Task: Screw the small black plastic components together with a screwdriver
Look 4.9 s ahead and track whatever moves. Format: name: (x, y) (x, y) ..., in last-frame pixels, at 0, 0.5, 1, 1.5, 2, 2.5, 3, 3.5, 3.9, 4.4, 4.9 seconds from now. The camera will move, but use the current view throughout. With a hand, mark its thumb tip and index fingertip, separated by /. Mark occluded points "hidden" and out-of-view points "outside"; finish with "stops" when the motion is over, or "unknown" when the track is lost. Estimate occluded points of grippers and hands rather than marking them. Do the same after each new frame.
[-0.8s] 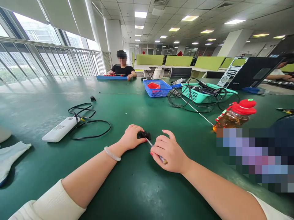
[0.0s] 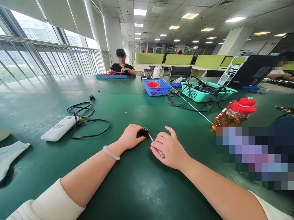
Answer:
small screwdriver with gold cap: (156, 145) (157, 149) (155, 149) (155, 145) (157, 141) (160, 140) (159, 143) (158, 146) (157, 145) (155, 145) (159, 140)
small black plastic insert: (147, 132) (147, 134) (147, 134) (145, 130) (154, 125) stops
right hand: (152, 146)/(153, 149) (153, 149)/(154, 152) (151, 149)/(154, 152) (152, 145)/(152, 148) (153, 142)/(153, 144) (156, 137)/(156, 143) (155, 141)/(156, 147) (153, 145)/(153, 149) (152, 146)/(152, 149) (151, 146)/(150, 149) (156, 139)/(155, 144)

